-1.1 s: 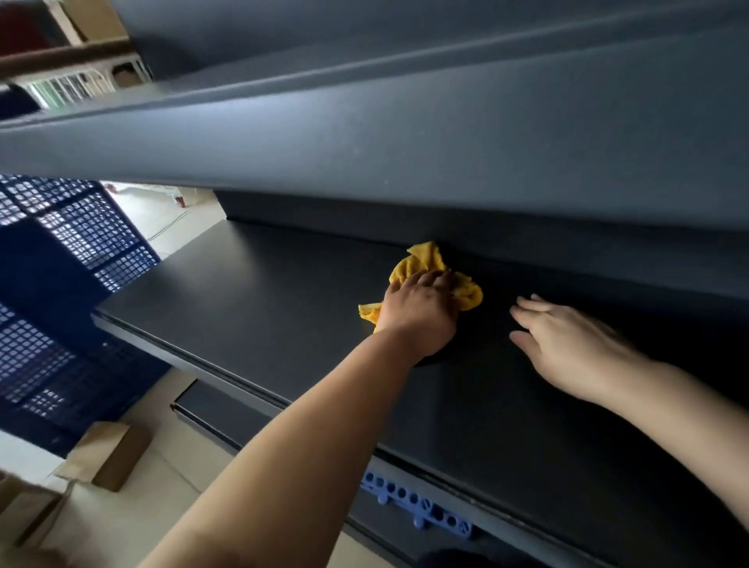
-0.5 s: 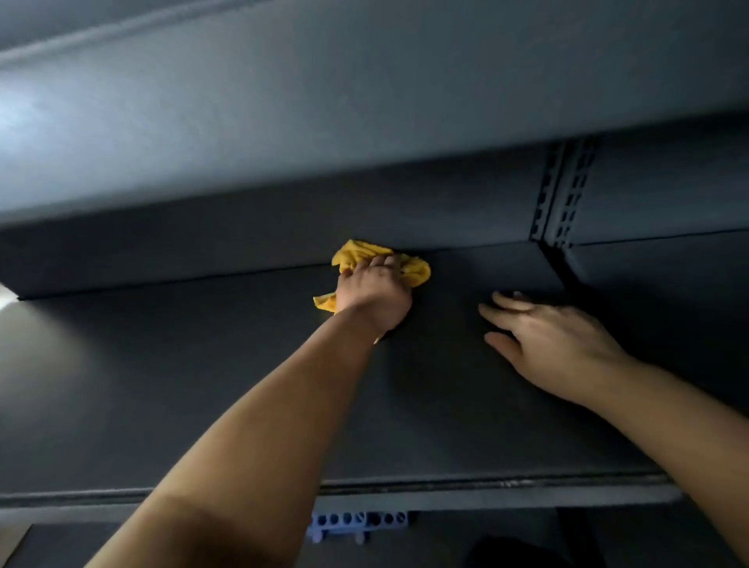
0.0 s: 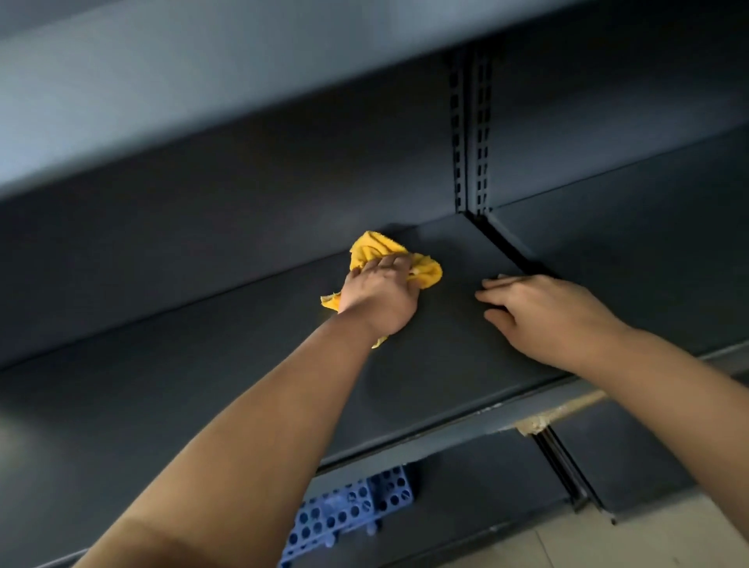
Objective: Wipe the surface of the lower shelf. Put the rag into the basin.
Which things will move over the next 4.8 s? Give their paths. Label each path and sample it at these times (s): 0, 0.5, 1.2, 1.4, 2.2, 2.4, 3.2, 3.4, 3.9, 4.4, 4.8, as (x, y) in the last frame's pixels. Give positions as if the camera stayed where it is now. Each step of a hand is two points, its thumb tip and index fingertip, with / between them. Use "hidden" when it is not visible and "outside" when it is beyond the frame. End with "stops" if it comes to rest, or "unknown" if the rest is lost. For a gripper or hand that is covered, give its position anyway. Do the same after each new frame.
yellow rag: (384, 267) (440, 302) (460, 268) (424, 254) (517, 288) (574, 267) hidden hidden hidden hidden hidden
left hand: (416, 274)/(408, 248) (477, 327)/(478, 288) (499, 283)/(489, 258) (452, 263)/(439, 250) (536, 264)/(517, 265) (615, 235)/(573, 249) unknown
right hand: (484, 303)/(466, 283) (569, 334)/(547, 305) (650, 329)/(609, 308) (647, 311)/(608, 293) (706, 290)/(683, 324) outside/(744, 303) unknown

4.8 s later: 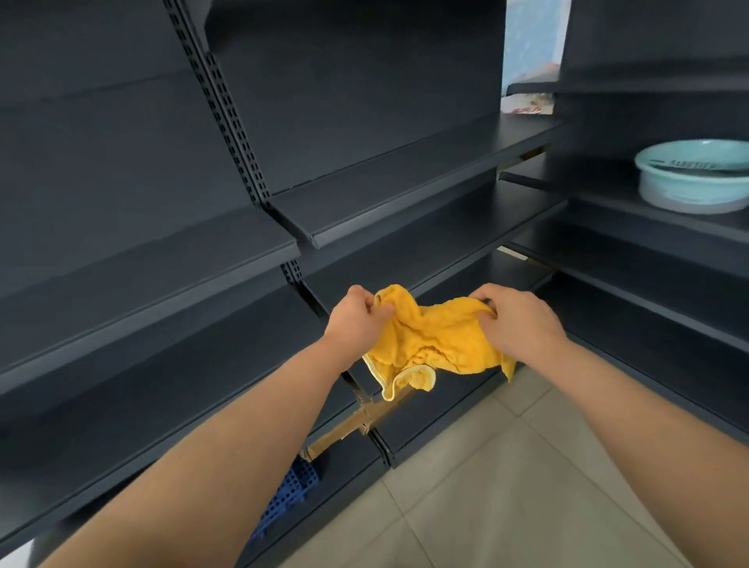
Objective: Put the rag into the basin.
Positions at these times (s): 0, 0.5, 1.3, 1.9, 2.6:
yellow rag: (431, 337) (503, 323) (547, 245) (676, 172) (723, 137)
left hand: (389, 300)/(375, 306) (505, 289)/(503, 276) (539, 225)/(541, 216) (660, 156)/(672, 149) (705, 126)/(721, 121)
right hand: (484, 307)/(468, 299) (483, 302)/(498, 281) (586, 229)/(571, 223) (719, 154)/(704, 150) outside/(748, 131)

